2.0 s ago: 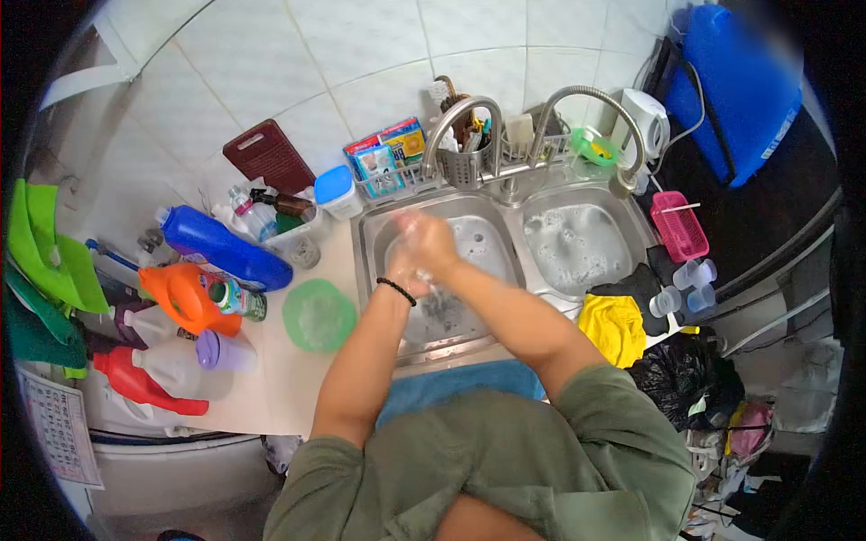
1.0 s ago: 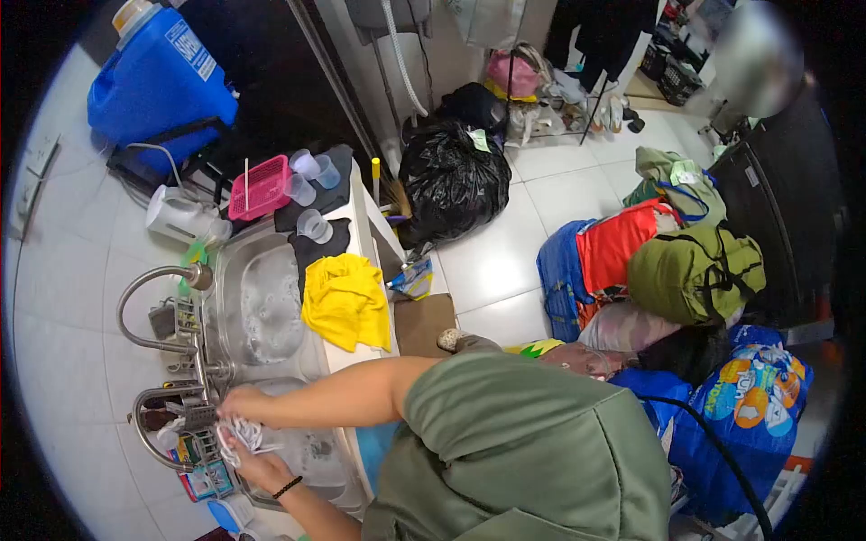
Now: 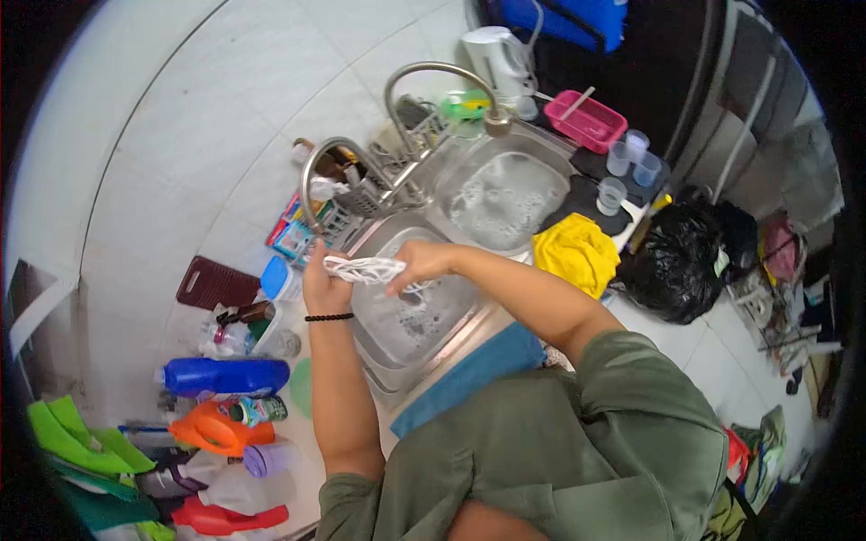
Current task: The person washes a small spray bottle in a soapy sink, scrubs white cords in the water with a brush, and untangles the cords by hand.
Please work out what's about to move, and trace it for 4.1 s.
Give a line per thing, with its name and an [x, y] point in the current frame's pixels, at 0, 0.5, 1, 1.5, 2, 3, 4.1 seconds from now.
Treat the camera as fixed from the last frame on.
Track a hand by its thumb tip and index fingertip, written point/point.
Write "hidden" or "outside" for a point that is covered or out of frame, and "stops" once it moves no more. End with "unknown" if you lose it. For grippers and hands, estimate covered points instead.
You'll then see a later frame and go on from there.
white shoelaces: [365, 270] [370, 249] [354, 277] [254, 357] [249, 380] [260, 392] [181, 382]
left hand: [317, 243]/[323, 252] [348, 268]/[380, 249] [350, 263]/[362, 260] [213, 332]/[231, 327] [211, 348]/[223, 354] [270, 359]/[276, 351] [161, 382]/[164, 375]
right hand: [392, 292]/[391, 279] [354, 199]/[355, 199] [327, 294]/[336, 289] [259, 317]/[258, 339] [225, 375]/[231, 373] [142, 8]/[139, 36] [148, 362]/[169, 338]

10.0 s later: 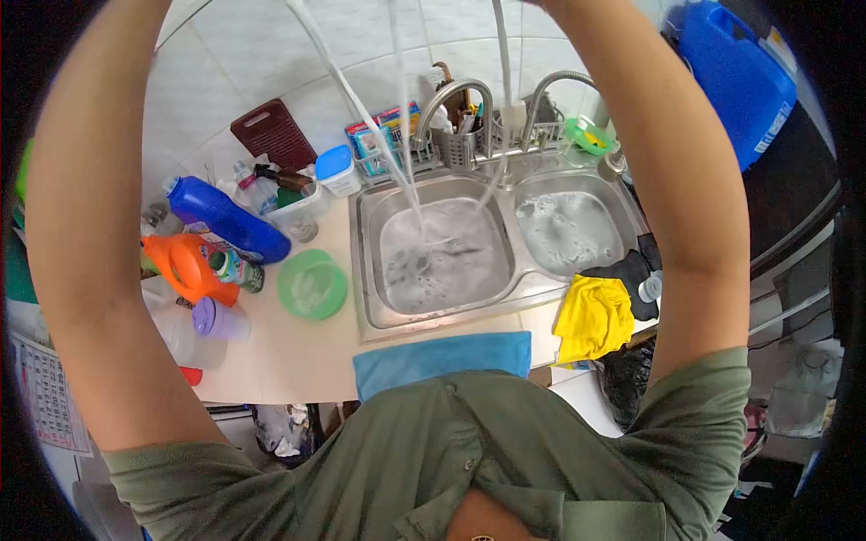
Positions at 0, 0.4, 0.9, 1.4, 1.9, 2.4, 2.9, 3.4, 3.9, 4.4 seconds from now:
white shoelaces: hidden hidden hidden [365, 150] [311, 171] [315, 206] [266, 236] [332, 266] [332, 270] [320, 298]
wooden scrub brush: [449, 97] [449, 97] [449, 97] [449, 97] [449, 97] [449, 97] [449, 97] [449, 97] [399, 33] [277, 256]
green plastic bowl: [313, 285] [313, 285] [313, 285] [313, 285] [313, 285] [287, 300] [268, 316] stops

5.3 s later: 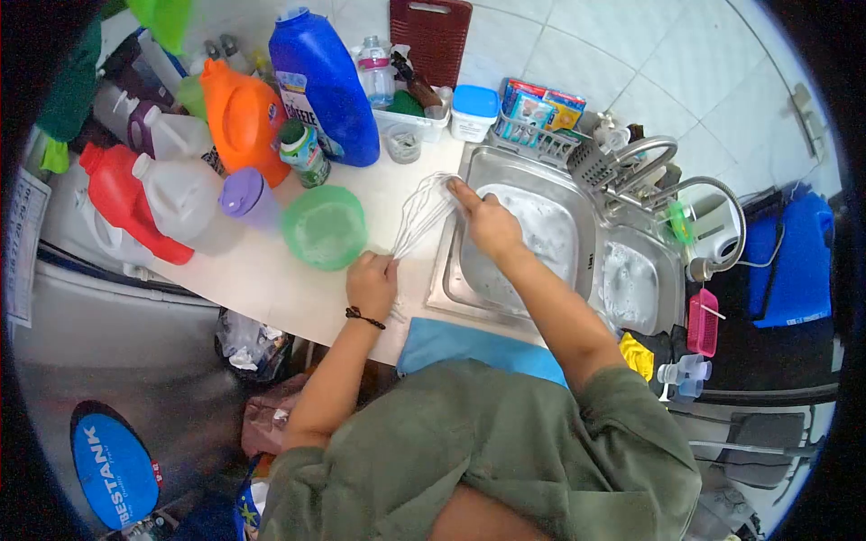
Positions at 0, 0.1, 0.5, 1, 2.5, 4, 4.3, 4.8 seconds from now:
white shoelaces: [422, 214] [430, 207] [425, 215] [439, 208] [443, 202] [435, 212] [437, 173] [433, 190]
wooden scrub brush: [465, 200] [429, 241] [466, 203] [418, 249] [421, 222] [461, 164] [445, 135] [442, 148]
left hand: [396, 264]/[390, 262] [396, 262]/[390, 261] [397, 264]/[392, 261] [395, 263]/[390, 263] [392, 247]/[383, 257] [402, 225]/[390, 230] [449, 163]/[437, 171] [425, 233]/[414, 231]
right hand: [473, 211]/[457, 181] [444, 252]/[417, 227] [475, 216]/[460, 189] [437, 260]/[408, 242] [445, 242]/[420, 212] [462, 192]/[452, 162] [441, 173]/[439, 165] [435, 168]/[425, 167]

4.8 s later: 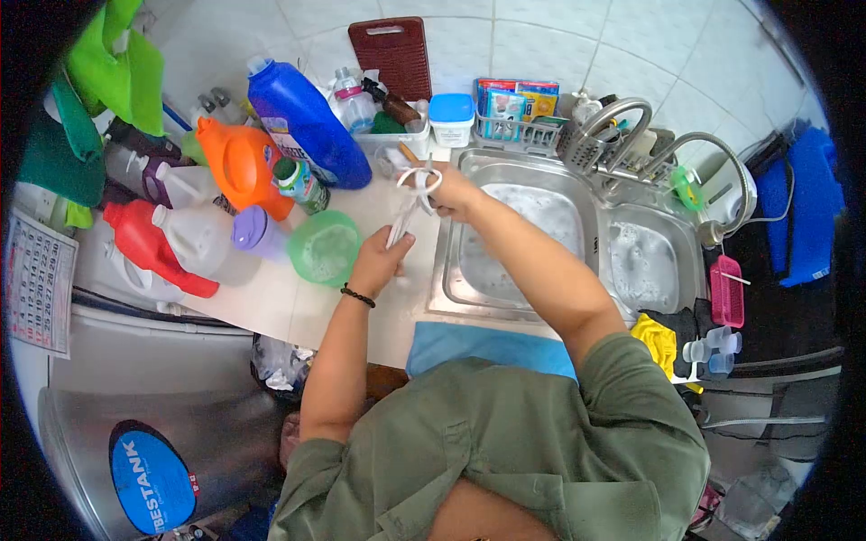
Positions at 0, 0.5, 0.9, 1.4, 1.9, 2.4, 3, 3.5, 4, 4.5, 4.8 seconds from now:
white shoelaces: [413, 200] [426, 218] [415, 231] [426, 217] [424, 224] [432, 206] [421, 218] [422, 224] [380, 201] [293, 208] [336, 239]
wooden scrub brush: [413, 160] [412, 249] [439, 199] [411, 251] [479, 170] [499, 183] [420, 206] [456, 187] [466, 183] [498, 197] [486, 198]
left hand: [412, 241]/[405, 241] [399, 266]/[390, 262] [395, 268]/[391, 264] [391, 271]/[390, 261] [391, 272]/[386, 269] [409, 196]/[417, 204] [398, 255]/[389, 268] [399, 257]/[390, 271] [360, 202]/[353, 209] [273, 196]/[265, 202] [339, 257]/[332, 256]
right hand: [407, 180]/[401, 181] [445, 253]/[411, 227] [459, 218]/[433, 190] [442, 259]/[412, 230] [489, 186]/[477, 155] [510, 200]/[508, 181] [445, 228]/[415, 194] [470, 208]/[448, 172] [477, 203]/[473, 175] [509, 218]/[507, 196] [500, 219]/[500, 199]

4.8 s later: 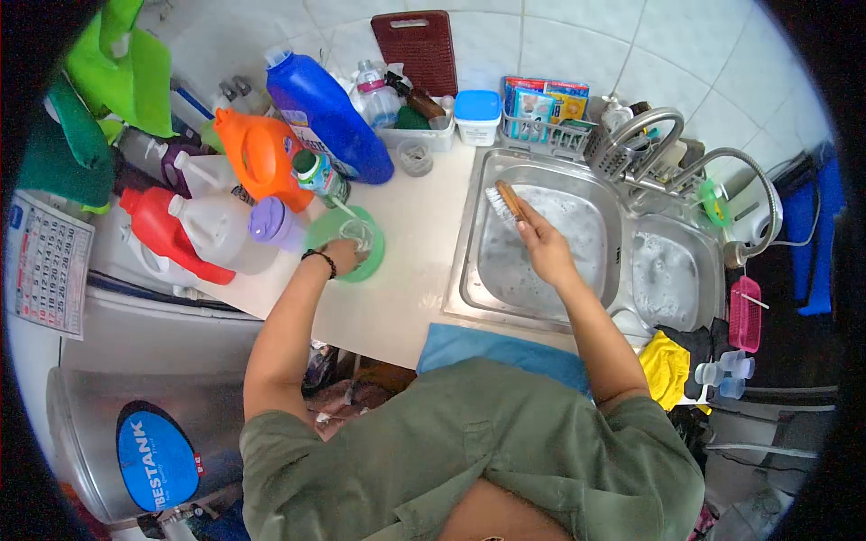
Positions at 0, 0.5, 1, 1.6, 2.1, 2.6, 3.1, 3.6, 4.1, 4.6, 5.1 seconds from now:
white shoelaces: [355, 234] [349, 236] [375, 140] [451, 196] [452, 191] [434, 209] [436, 211] [437, 209] [425, 200] [410, 170] [502, 262]
wooden scrub brush: [509, 203] [495, 205] [500, 200] [434, 214] [434, 221] [461, 185] [470, 178] [457, 199] [462, 184] [449, 195] [449, 195]
left hand: [357, 253]/[350, 251] [341, 263]/[340, 250] [361, 121]/[351, 129] [414, 239]/[402, 237] [414, 234]/[405, 240] [413, 239]/[404, 244] [414, 241]/[406, 247] [415, 242]/[405, 246] [401, 204]/[382, 202] [379, 159]/[390, 159] [495, 185]/[509, 196]
right hand: [521, 226]/[523, 204] [510, 224]/[509, 201] [513, 222]/[511, 198] [458, 232]/[428, 199] [467, 232]/[439, 202] [476, 202]/[451, 171] [487, 198]/[467, 163] [477, 218]/[452, 189] [467, 206]/[456, 177] [457, 172]/[448, 168] [497, 165]/[503, 154]

